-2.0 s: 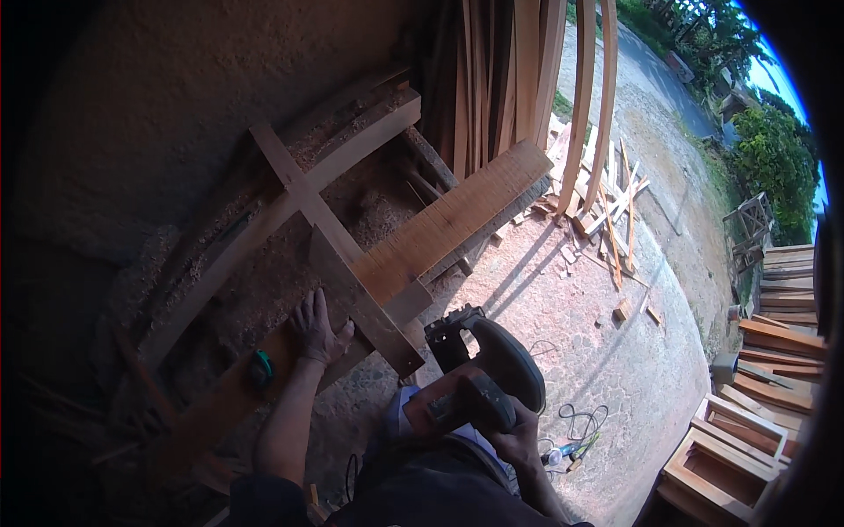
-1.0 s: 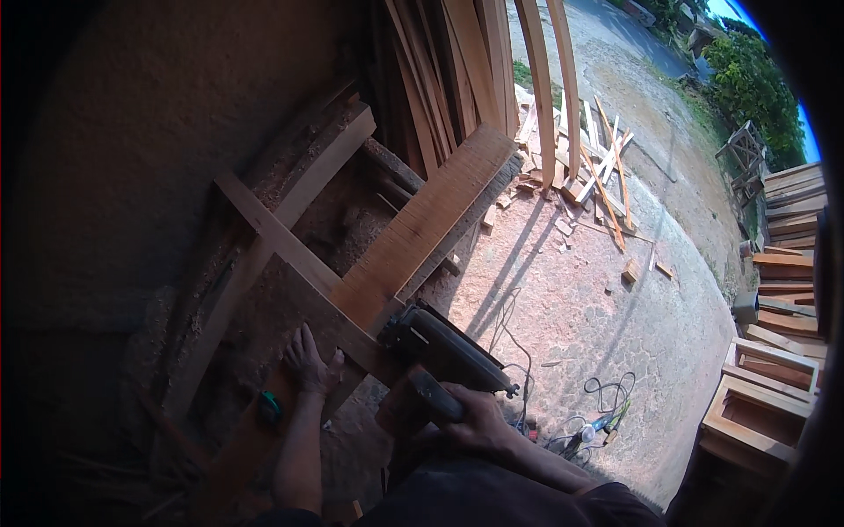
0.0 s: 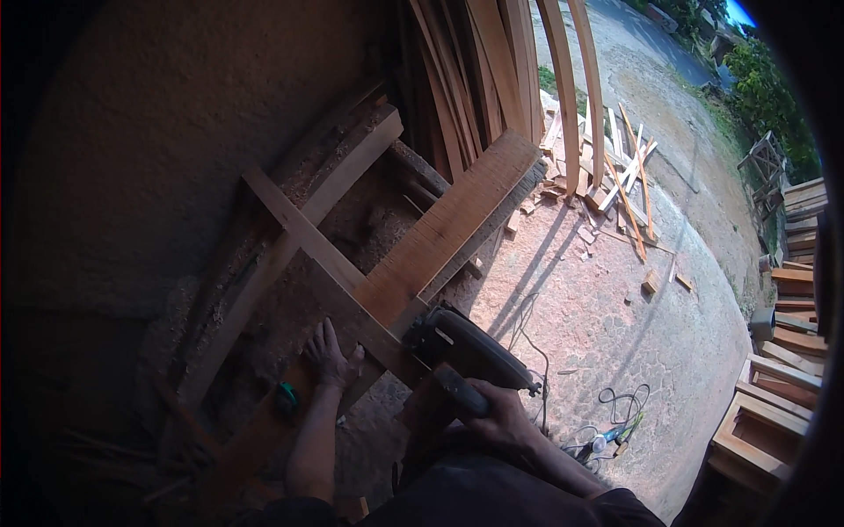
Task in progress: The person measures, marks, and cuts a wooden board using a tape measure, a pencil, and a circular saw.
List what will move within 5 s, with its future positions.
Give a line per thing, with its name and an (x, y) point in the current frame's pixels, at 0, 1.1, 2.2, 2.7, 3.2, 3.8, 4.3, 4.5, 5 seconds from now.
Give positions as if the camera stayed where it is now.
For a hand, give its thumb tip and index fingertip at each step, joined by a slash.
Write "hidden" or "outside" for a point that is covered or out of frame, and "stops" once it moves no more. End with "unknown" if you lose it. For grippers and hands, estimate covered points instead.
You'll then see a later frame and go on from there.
circular saw: (455, 366) (485, 414) (537, 370) (557, 343) (585, 355) (585, 366) (576, 356) (573, 359) (575, 366)
green tape measure: (286, 398) (295, 390) (507, 401) (403, 444) (452, 249) (417, 265) (377, 309) stops
left hand: (363, 348)/(325, 319) (310, 383)/(280, 367) (520, 404)/(506, 387) (418, 430)/(416, 429) (462, 232)/(459, 232) (420, 248)/(412, 247) (375, 292)/(367, 289) stops
right hand: (463, 414)/(459, 386) (484, 407)/(476, 382) (525, 400)/(518, 351) (554, 344)/(544, 325) (576, 352)/(571, 335) (582, 361)/(580, 345) (572, 352)/(570, 337) (570, 354)/(567, 338) (571, 362)/(567, 346)

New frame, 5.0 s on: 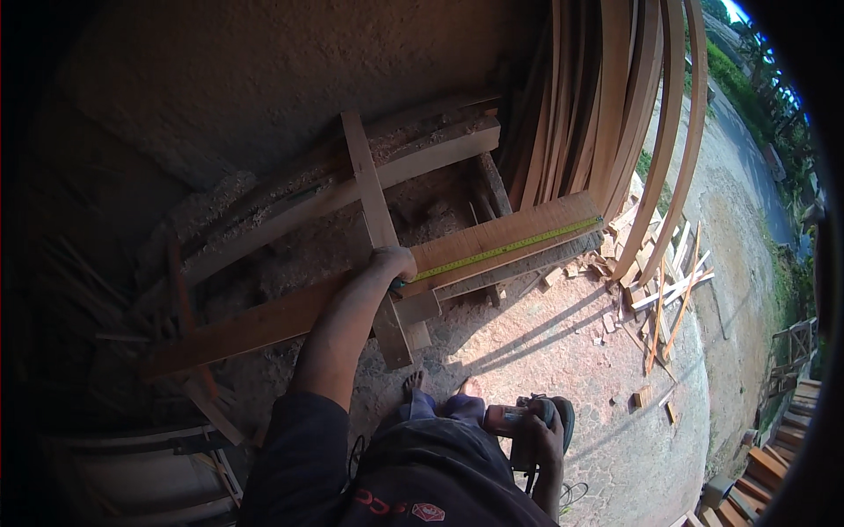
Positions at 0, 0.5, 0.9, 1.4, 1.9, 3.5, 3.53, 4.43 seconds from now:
circular saw: (534, 424) (535, 423) (536, 424) (534, 425) (532, 425) (475, 447) (475, 447) (486, 442)
green tape measure: (398, 283) (399, 287) (397, 288) (400, 288) (421, 277) (285, 304) stops
left hand: (401, 273)/(399, 266) (401, 276)/(401, 270) (402, 274)/(400, 269) (405, 276)/(401, 269) (448, 259)/(440, 270) (367, 306)/(347, 271) stops
right hand: (533, 418)/(537, 404) (534, 417)/(538, 404) (535, 416)/(541, 402) (533, 420)/(537, 407) (529, 419)/(532, 407) (469, 444)/(481, 428) (470, 444)/(482, 428) (480, 438)/(492, 422)

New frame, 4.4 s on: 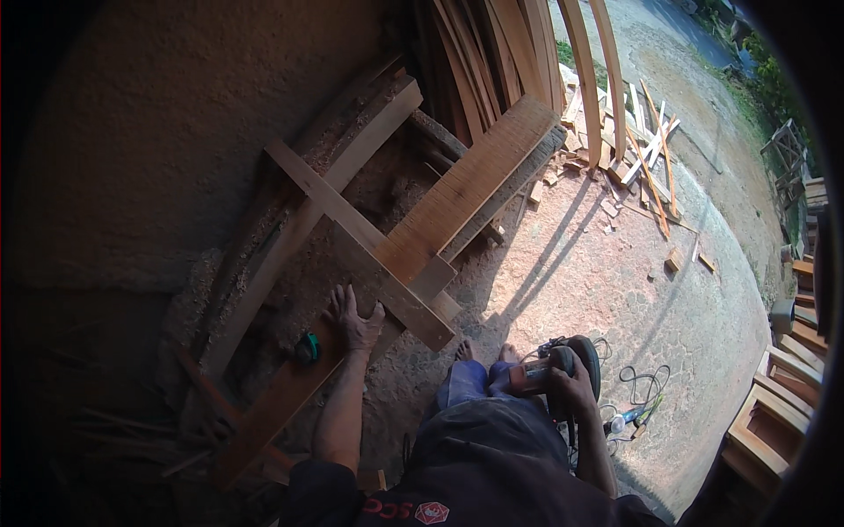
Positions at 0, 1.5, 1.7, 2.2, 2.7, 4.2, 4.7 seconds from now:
circular saw: (561, 373) (547, 352) (546, 350) (547, 354) (515, 335) (458, 307) (441, 300)
left hand: (382, 306)/(347, 286) (382, 305)/(349, 285) (382, 305)/(349, 285) (382, 305)/(350, 285) (384, 304)/(348, 278) (374, 291)/(355, 276) (375, 290)/(355, 275)
right hand: (554, 372)/(556, 351) (542, 359)/(541, 335) (540, 359)/(539, 334) (539, 360)/(541, 334) (516, 371)/(522, 345) (472, 349)/(476, 334) (458, 336)/(456, 322)

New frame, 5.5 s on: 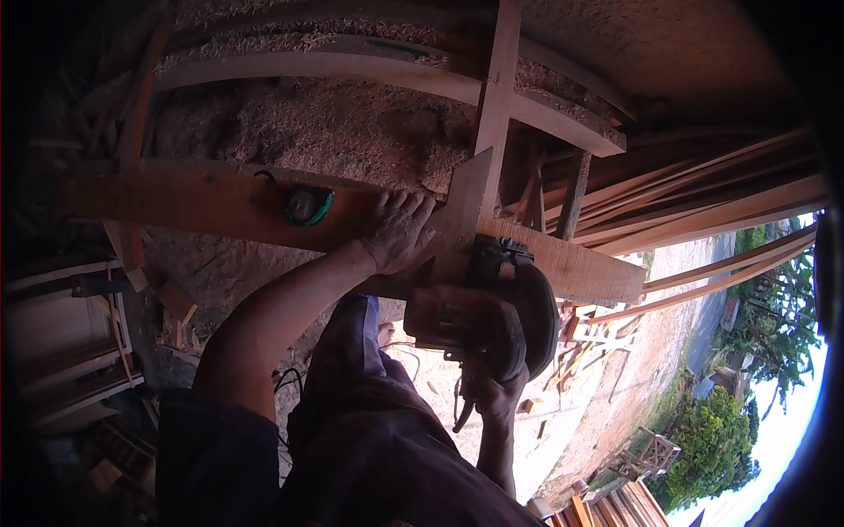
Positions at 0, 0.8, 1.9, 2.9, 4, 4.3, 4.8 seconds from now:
circular saw: (488, 311) (497, 293) (503, 268) (510, 251) (514, 234) (514, 231) (516, 224)
left hand: (430, 232)/(429, 196) (426, 233)/(425, 199) (415, 241)/(425, 202) (402, 249)/(431, 208) (419, 243)/(420, 212) stops
right hand: (474, 358)/(479, 355) (480, 334)/(481, 334) (487, 309)/(491, 302) (491, 293)/(496, 277) (500, 270)/(503, 249) (500, 267)/(502, 248) (502, 260)/(504, 243)

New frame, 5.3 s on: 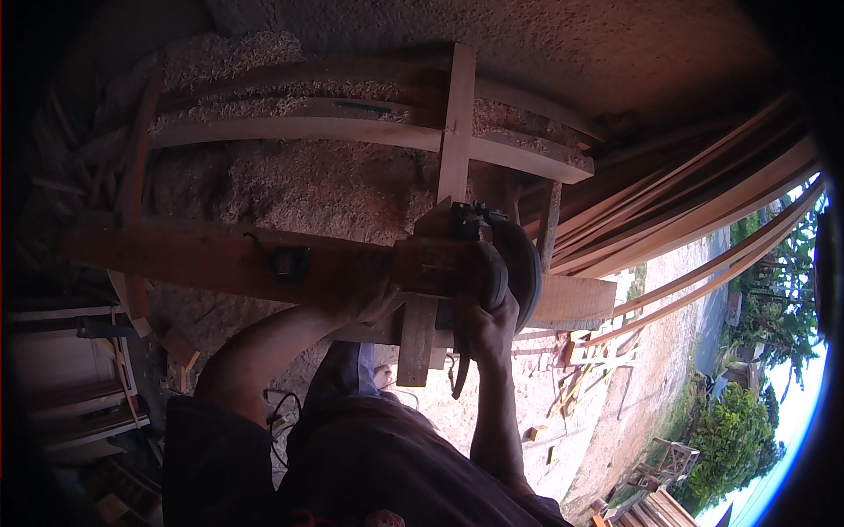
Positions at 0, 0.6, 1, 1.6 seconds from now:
circular saw: (475, 266) (475, 264) (476, 265) (497, 301)
right hand: (465, 296)/(466, 282) (465, 294)/(466, 277) (462, 290)/(467, 279) (468, 353)/(483, 332)

